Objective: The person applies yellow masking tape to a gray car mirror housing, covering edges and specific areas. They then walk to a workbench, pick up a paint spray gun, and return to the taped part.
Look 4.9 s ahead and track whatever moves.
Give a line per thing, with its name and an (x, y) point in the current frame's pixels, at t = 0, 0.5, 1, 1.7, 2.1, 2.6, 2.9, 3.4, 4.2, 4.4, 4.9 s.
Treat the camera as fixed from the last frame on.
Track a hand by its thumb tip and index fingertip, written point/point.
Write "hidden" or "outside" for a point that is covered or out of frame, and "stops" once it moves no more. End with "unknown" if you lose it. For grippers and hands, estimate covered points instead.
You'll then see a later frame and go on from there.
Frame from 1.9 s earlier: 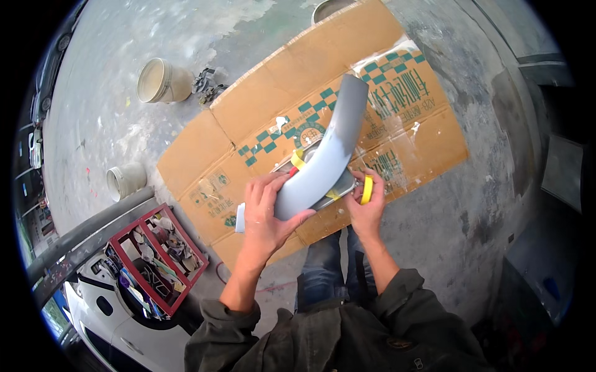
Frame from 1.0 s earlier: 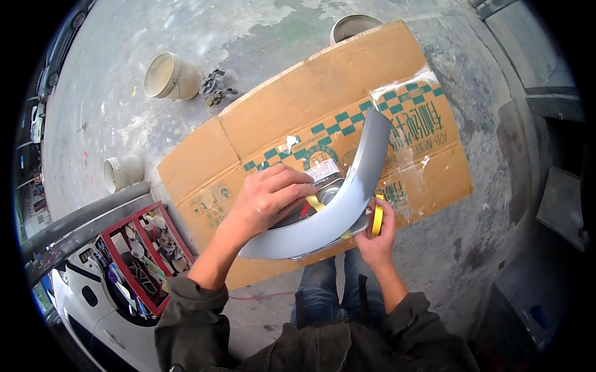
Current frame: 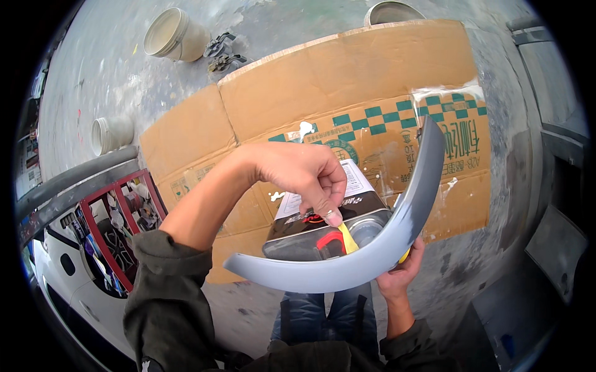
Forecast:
yellow masking tape roll: (405, 255) (405, 255) (405, 256) (414, 257) (413, 259) (387, 273) (370, 278) (342, 287) (334, 316) (330, 316) (364, 301)
curved gray car mirror housing: (382, 253) (382, 253) (382, 253) (392, 246) (387, 254) (334, 274) (327, 268) (326, 256) (323, 233) stops
left hand: (334, 224)/(324, 214) (336, 214)/(326, 201) (334, 232)/(325, 203) (328, 289)/(346, 261) (318, 287)/(324, 262) (264, 280)/(235, 259) (245, 264)/(228, 251) (230, 256)/(236, 248) (325, 314)/(324, 310) (319, 307)/(318, 303) (291, 293)/(287, 285)
right hand: (368, 260)/(406, 230) (375, 255)/(406, 230) (376, 256)/(409, 233) (396, 265)/(421, 243) (401, 265)/(419, 244) (391, 279)/(392, 258) (373, 283)/(372, 263) (348, 293)/(345, 274) (333, 324)/(334, 303) (335, 328)/(331, 309) (337, 297)/(349, 301)

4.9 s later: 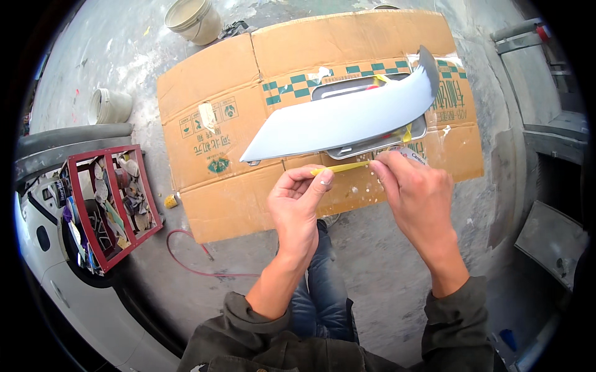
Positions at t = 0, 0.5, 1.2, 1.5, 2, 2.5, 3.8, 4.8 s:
yellow masking tape roll: (408, 162) (386, 168) (355, 212) (335, 234) (330, 203) (299, 184) (306, 190) (321, 186)
curved gray car mirror housing: (354, 115) (354, 115) (354, 115) (354, 115) (354, 115) (354, 115) (354, 115) (349, 129)
left hand: (325, 174)/(318, 171) (322, 166)/(315, 163) (305, 206)/(293, 197) (292, 224)/(280, 211) (282, 219)/(280, 218) (255, 199)/(257, 200) (257, 185)/(252, 181) (239, 170)/(237, 168)
right hand: (380, 164)/(391, 170) (373, 158)/(383, 164) (341, 210)/(346, 210) (325, 234)/(328, 232) (316, 208)/(320, 208) (285, 193)/(289, 184) (291, 192)/(298, 192) (307, 188)/(314, 190)

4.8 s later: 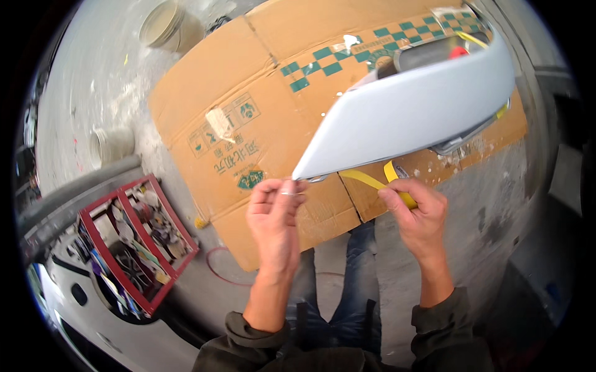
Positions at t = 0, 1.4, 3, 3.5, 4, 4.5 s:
yellow masking tape roll: (399, 183) (327, 173) (338, 185) (345, 190) (379, 175) (404, 164)
curved gray car mirror housing: (428, 104) hidden outside (401, 26) (391, 37) (395, 62)
left hand: (286, 185)/(282, 183) (234, 98)/(257, 93) (305, 120)/(296, 87) (336, 115)/(334, 104) (327, 145)/(315, 111) (326, 156)/(324, 115)
right hand: (384, 190)/(392, 190) (328, 127)/(311, 162) (333, 157)/(306, 157) (336, 160)/(314, 167) (346, 165)/(323, 161) (389, 184)/(398, 156)

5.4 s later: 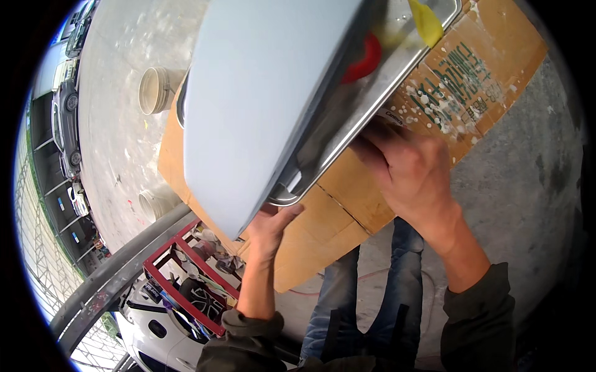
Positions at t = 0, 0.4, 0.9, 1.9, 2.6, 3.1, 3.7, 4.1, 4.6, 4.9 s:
yellow masking tape roll: (384, 127) (380, 124) (395, 164) (316, 242) (300, 307) (252, 303) (198, 281) (208, 285) (202, 281) (195, 281)
left hand: (298, 201)/(275, 167) (335, 154)/(324, 126) (318, 136)/(311, 131) (286, 264)/(284, 260) (258, 284)/(246, 258) (209, 291)/(181, 261) (160, 246)/(160, 219) (160, 250)/(160, 224) (156, 248)/(163, 225) (150, 248)/(161, 232)
right hand: (358, 139)/(365, 133) (365, 143)/(364, 133) (408, 135)/(389, 145) (308, 258)/(304, 253) (304, 258)/(290, 233) (283, 239)/(277, 230) (230, 238)/(234, 208) (230, 239)/(236, 236) (231, 243)/(239, 226) (237, 252)/(237, 228)

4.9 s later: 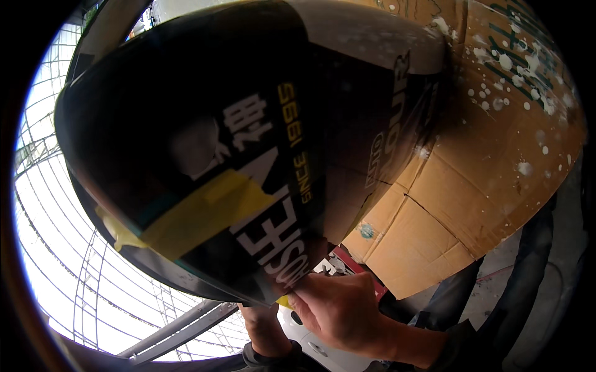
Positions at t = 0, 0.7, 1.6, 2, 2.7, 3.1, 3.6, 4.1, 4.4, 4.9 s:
yellow masking tape roll: (285, 301) (286, 304) (286, 312) outside hidden hidden hidden hidden hidden hidden
curved gray car mirror housing: (86, 205) (85, 211) (99, 147) (99, 147) (141, 65) (139, 56) (133, 85) (116, 122) (106, 152) (96, 159)
left hand: (247, 280)/(262, 265) (258, 291)/(254, 263) (258, 288)/(248, 265) outside/(389, 359) (158, 180)/(121, 139) (136, 186)/(111, 134) (151, 196)/(112, 151) (117, 225)/(119, 165) (82, 274)/(125, 192) (84, 300)/(102, 213)
right hand: (293, 295)/(288, 281) (300, 304)/(282, 280) (404, 316)/(394, 291) unknown

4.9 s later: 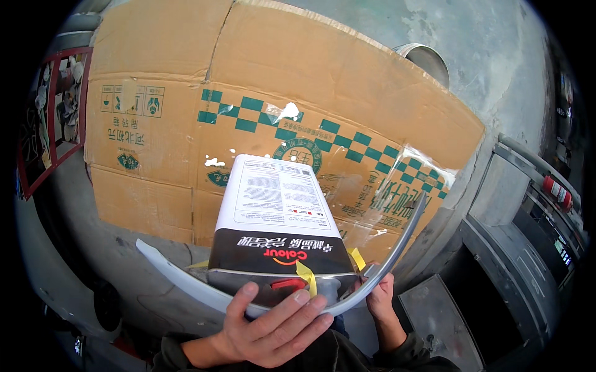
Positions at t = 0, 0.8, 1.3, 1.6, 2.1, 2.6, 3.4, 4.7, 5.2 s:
yellow masking tape roll: (363, 265) (369, 280) (345, 298) (346, 305) (351, 271) (349, 280) hidden (338, 266) (324, 258)
curved gray car mirror housing: (331, 309) (339, 271) (340, 268) (340, 268) (340, 268) (360, 237) (351, 229) (354, 223) (353, 221)
left hand: (315, 330)/(320, 319) (315, 313)/(305, 300) (293, 318)/(303, 320) (332, 314)/(333, 309) (332, 309)/(347, 330) (323, 288)/(356, 285) (310, 289)/(340, 281) (316, 278)/(346, 277) (315, 277)/(343, 276)
right hand: (363, 275)/(359, 273) (376, 290)/(370, 293) (352, 310)/(352, 308) (346, 317)/(348, 313) (344, 285)/(346, 281) (348, 285)/(338, 281) (341, 283)/(326, 281) (336, 269)/(333, 263) (330, 240)/(320, 242)

